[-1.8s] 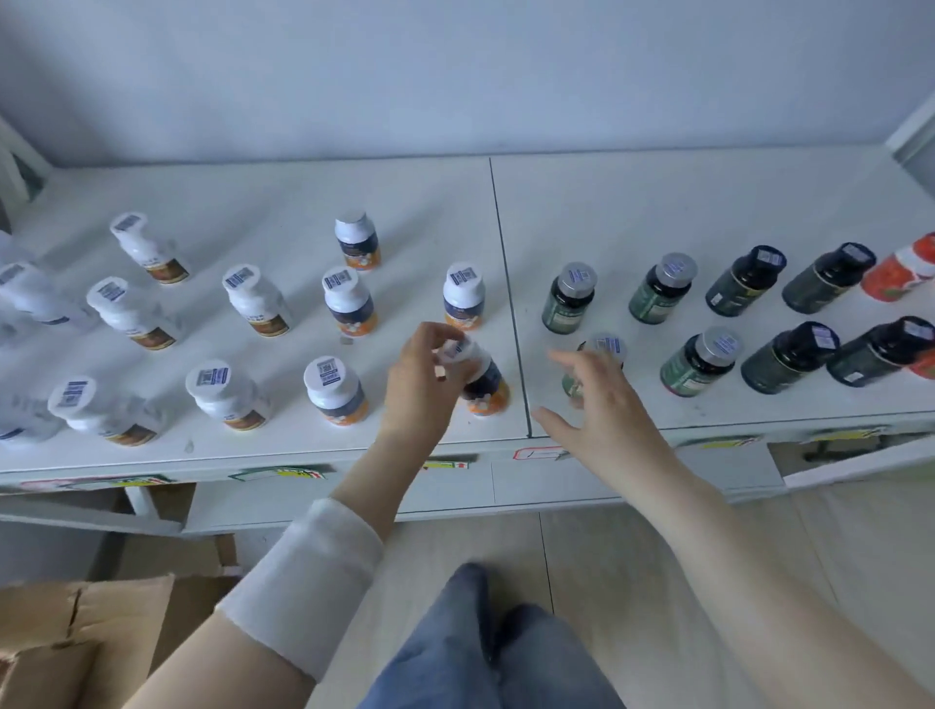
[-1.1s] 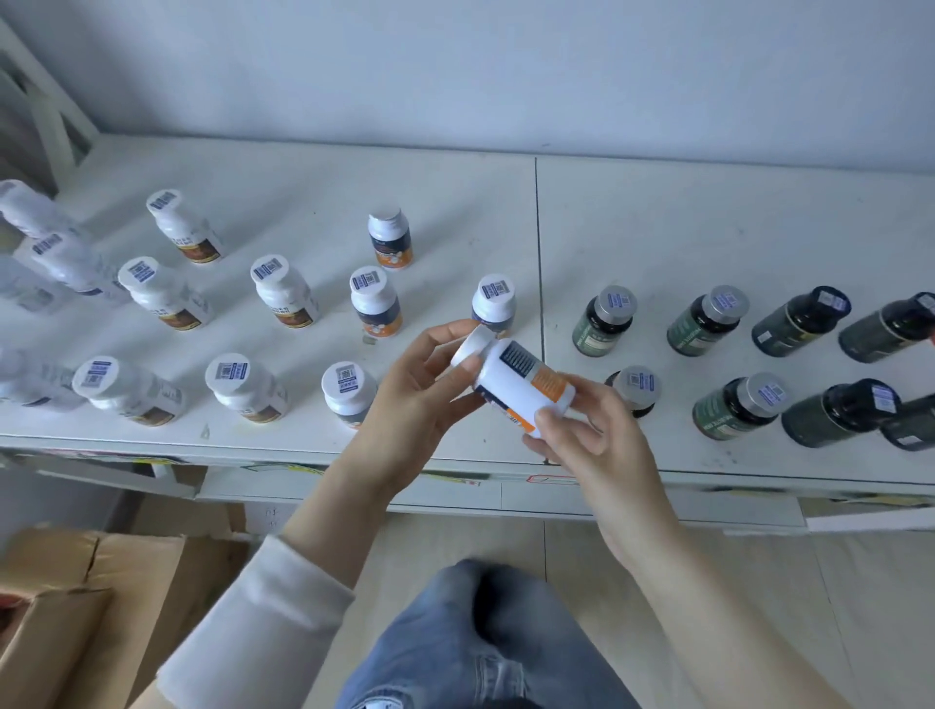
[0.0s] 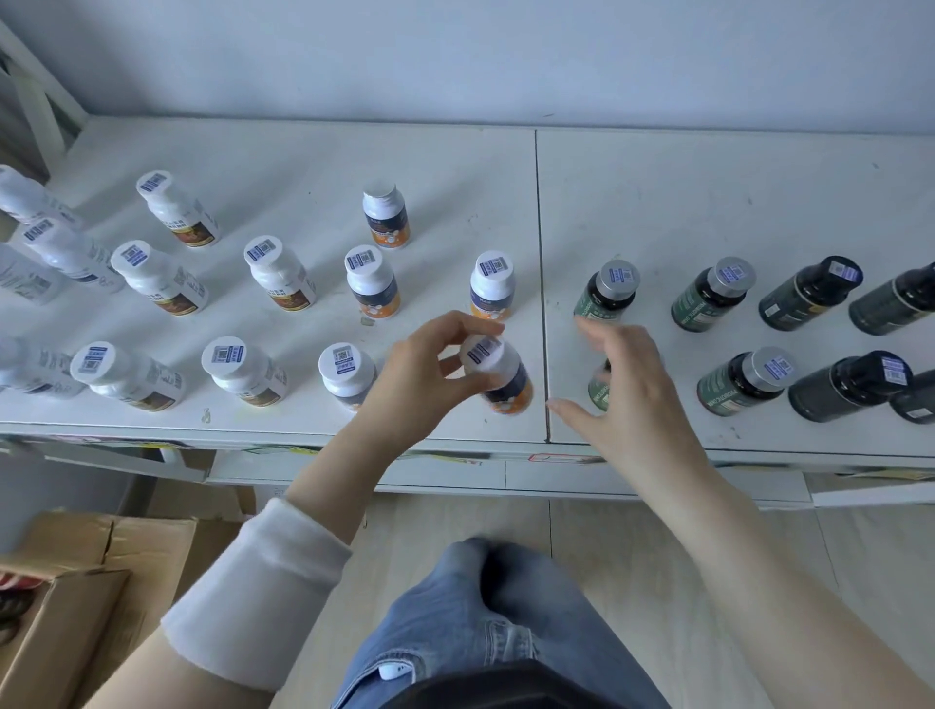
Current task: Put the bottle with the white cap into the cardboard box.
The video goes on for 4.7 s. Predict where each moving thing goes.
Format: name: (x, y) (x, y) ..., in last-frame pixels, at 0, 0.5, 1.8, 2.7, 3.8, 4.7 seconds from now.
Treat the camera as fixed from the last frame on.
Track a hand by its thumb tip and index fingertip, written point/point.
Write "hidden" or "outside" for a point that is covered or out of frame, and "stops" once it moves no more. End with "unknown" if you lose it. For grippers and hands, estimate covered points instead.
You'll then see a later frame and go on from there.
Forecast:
white bottle with blue and orange label: (348, 373) (348, 373) (350, 374) (370, 379) stops
white bottle with blue and orange label: (492, 285) (492, 285) (492, 285) (492, 285) (500, 258) (480, 247)
left hand: (498, 373)/(500, 334) (507, 400)/(512, 337) (281, 389)/(295, 332) (355, 386)/(374, 347) (490, 255)/(477, 227) (450, 261)/(449, 220)
right hand: (548, 406)/(573, 325) (559, 409)/(560, 325) (336, 399)/(378, 346) (413, 398)/(448, 311) (531, 280)/(561, 247) (498, 289)/(518, 233)

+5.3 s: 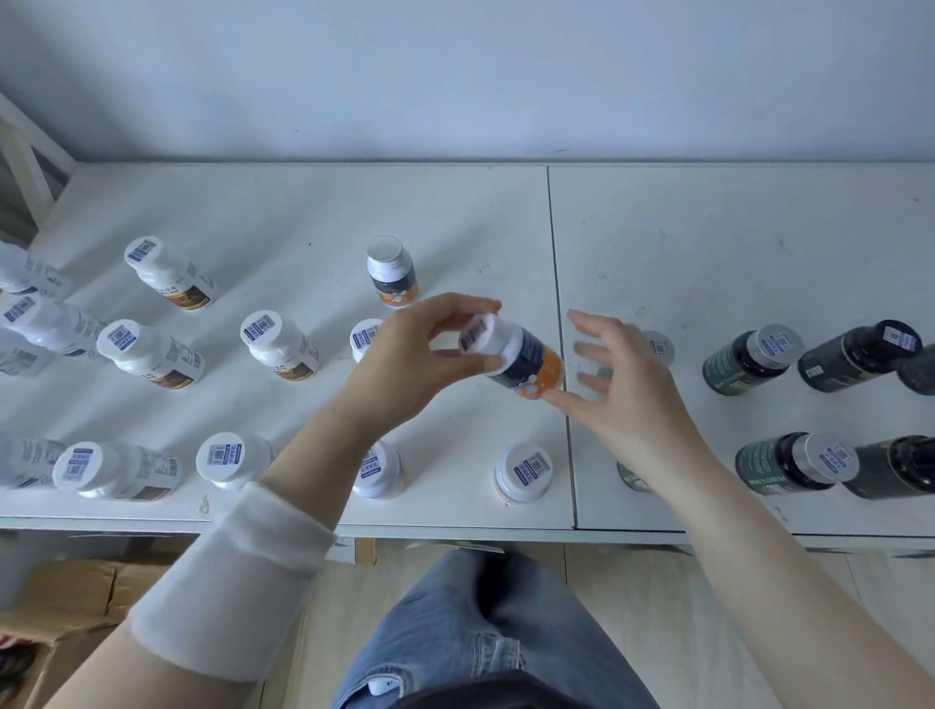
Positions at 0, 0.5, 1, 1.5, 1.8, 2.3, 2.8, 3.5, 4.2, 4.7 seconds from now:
white bottle with blue and orange label: (511, 354) (511, 362) (467, 354) stops
white bottle with blue and orange label: (367, 341) (367, 341) (377, 352) (317, 350) (309, 358) (330, 355) (368, 353) (377, 360) stops
white bottle with blue and orange label, plain white top: (390, 270) (390, 270) (390, 270) (390, 270) (390, 270) (390, 270) (390, 270) (390, 270) (393, 281) (351, 303)
left hand: (499, 359)/(500, 309) (502, 365)/(526, 328) (381, 347)/(383, 314) (284, 360)/(285, 310) (263, 359)/(271, 321) (279, 361)/(279, 313) (363, 354)/(383, 317) (397, 294)/(390, 231) (345, 240)/(375, 254) (299, 288)/(303, 241)
right hand: (542, 392)/(562, 317) (581, 385)/(578, 312) (473, 363)/(488, 295) (331, 399)/(358, 321) (323, 403)/(346, 324) (345, 386)/(375, 329) (431, 381)/(442, 309) (441, 341)/(458, 269) (372, 310)/(397, 259) (328, 361)/(373, 280)

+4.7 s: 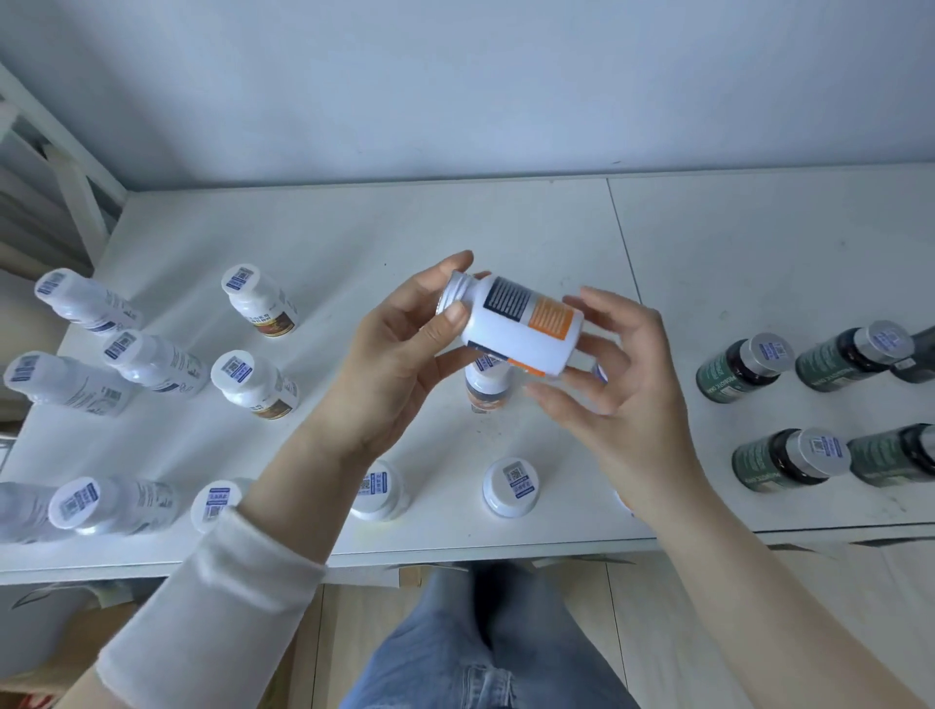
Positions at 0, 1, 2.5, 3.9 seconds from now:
white bottle with blue and orange label, plain white top: (511, 322) (516, 331) outside outside
left hand: (485, 309)/(479, 263) (466, 296)/(485, 264) outside outside
right hand: (525, 382)/(575, 298) (508, 388)/(556, 331) outside outside

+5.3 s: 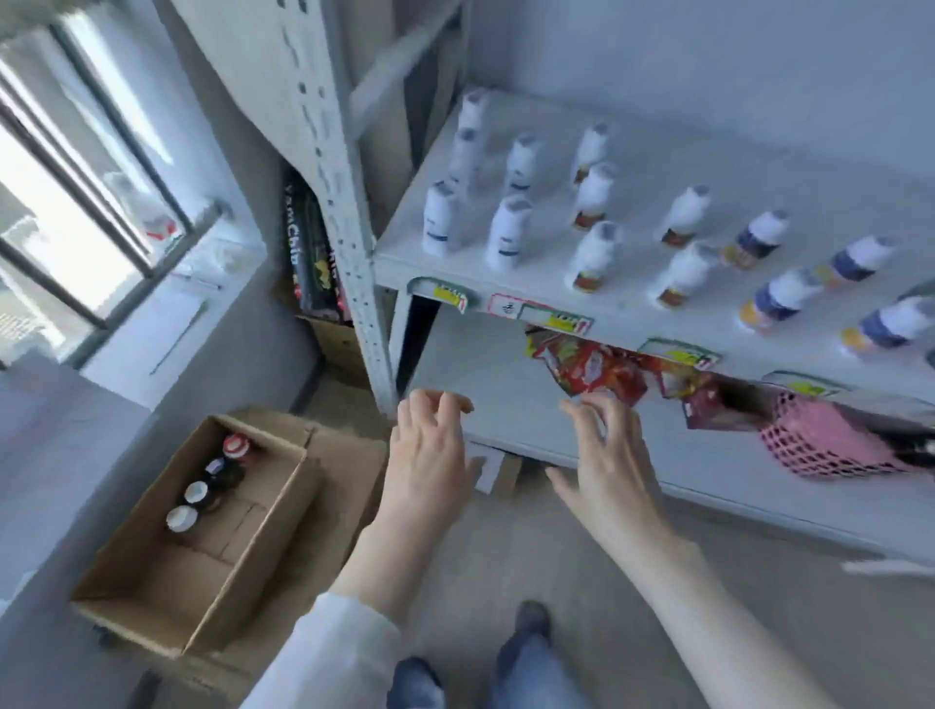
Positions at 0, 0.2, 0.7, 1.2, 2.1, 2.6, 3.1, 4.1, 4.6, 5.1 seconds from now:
white bottle with brown and gold label: (682, 273) (682, 273) (682, 273) (687, 273) (768, 218) (763, 224) (743, 227) (710, 263) (702, 270) (702, 270)
white bottle with brown and gold label: (682, 216) (682, 216) (682, 216) (682, 216) (682, 216) (682, 216) (682, 216) (682, 216) (682, 216) (727, 205)
left hand: (478, 459)/(460, 406) (643, 422)/(631, 367) (764, 320)/(757, 269) (703, 268)/(702, 238) (739, 204)/(741, 192) (740, 212)/(745, 180) (738, 182)/(734, 191) (711, 262)/(727, 232) (729, 219)/(714, 187) (731, 152)/(728, 154)
right hand: (549, 479)/(563, 408) (700, 463)/(732, 389) (837, 359)/(866, 289) (781, 282)/(806, 227) (801, 240)/(821, 194) (798, 233)/(795, 216) (762, 245)/(767, 243) (787, 239)/(804, 217) (767, 262)/(791, 224) (773, 183)/(774, 169)

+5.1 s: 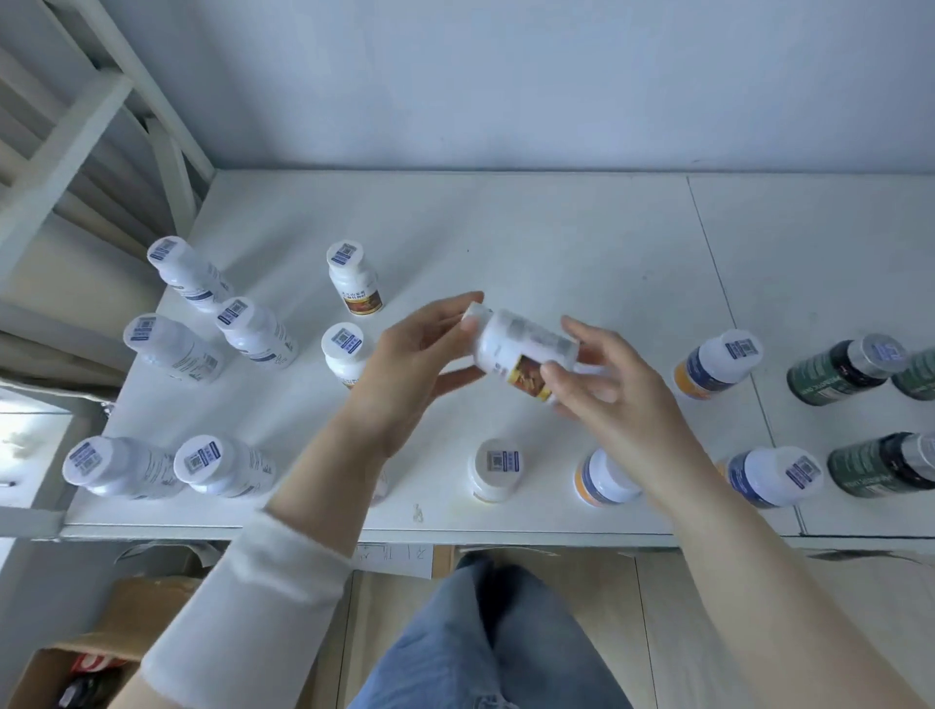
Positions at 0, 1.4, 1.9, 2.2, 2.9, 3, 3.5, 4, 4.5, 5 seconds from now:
white bottle with brown and gold label: (520, 351) (505, 352) (515, 327) (514, 324) (532, 328) (504, 328) (490, 335) (496, 336) (488, 350) (480, 348)
left hand: (480, 316)/(489, 300) (466, 338)/(461, 296) (450, 300)/(502, 318) (419, 215)/(487, 251) (539, 331)/(528, 263) (511, 327)/(504, 273) (499, 344)/(490, 297) (523, 331)/(495, 290) (494, 358)/(506, 324) (461, 362)/(469, 277)
right hand: (539, 367)/(551, 323) (527, 395)/(545, 341) (507, 361)/(552, 283) (542, 365)/(520, 358) (551, 400)/(543, 339) (551, 403)/(578, 304) (561, 384)/(561, 301) (539, 385)/(559, 303) (569, 379)/(590, 306) (547, 405)/(565, 326)

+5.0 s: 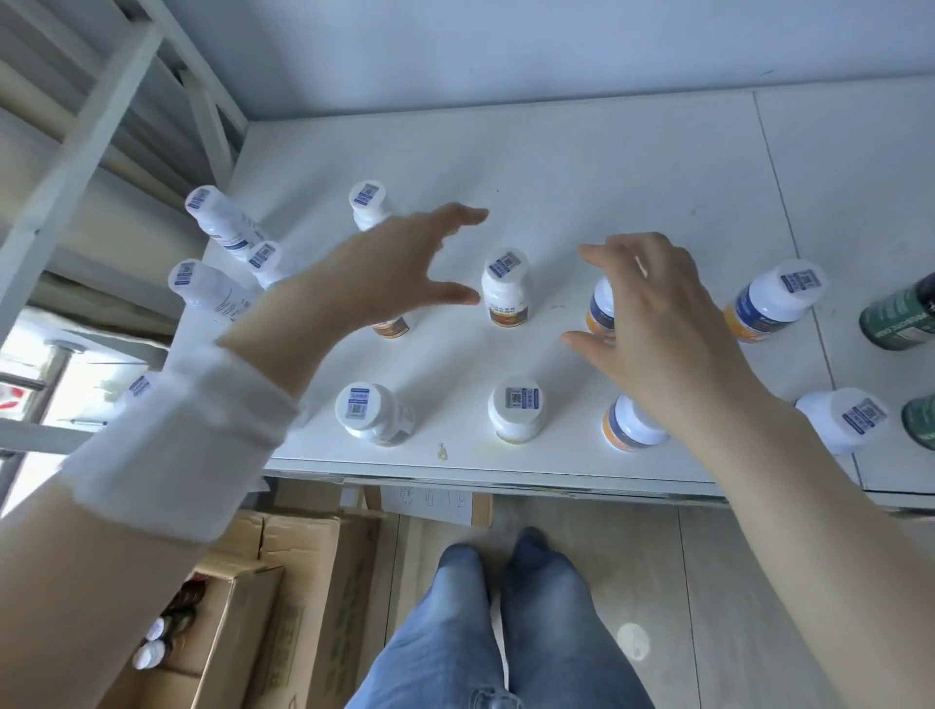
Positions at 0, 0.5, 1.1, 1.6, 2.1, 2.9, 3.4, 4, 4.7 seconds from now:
white bottle with brown and gold label: (373, 414) (294, 441) (181, 509) (169, 499) (190, 465) (200, 473) (226, 454) (252, 456) (327, 429)
left hand: (480, 296)/(488, 207) (327, 411)/(330, 363) (262, 400)/(304, 415) (230, 411)/(262, 388) (250, 370)/(289, 365) (296, 349)/(290, 360) (284, 351)/(292, 364) (303, 370)/(328, 356) (376, 427)/(382, 387)
right hand: (570, 341)/(590, 256) (372, 444)/(387, 374) (222, 523)/(294, 427) (329, 432)/(325, 434) (271, 478)/(324, 437) (276, 483)/(336, 411) (336, 436)/(341, 416) (322, 471)/(362, 412) (436, 383)/(439, 304)

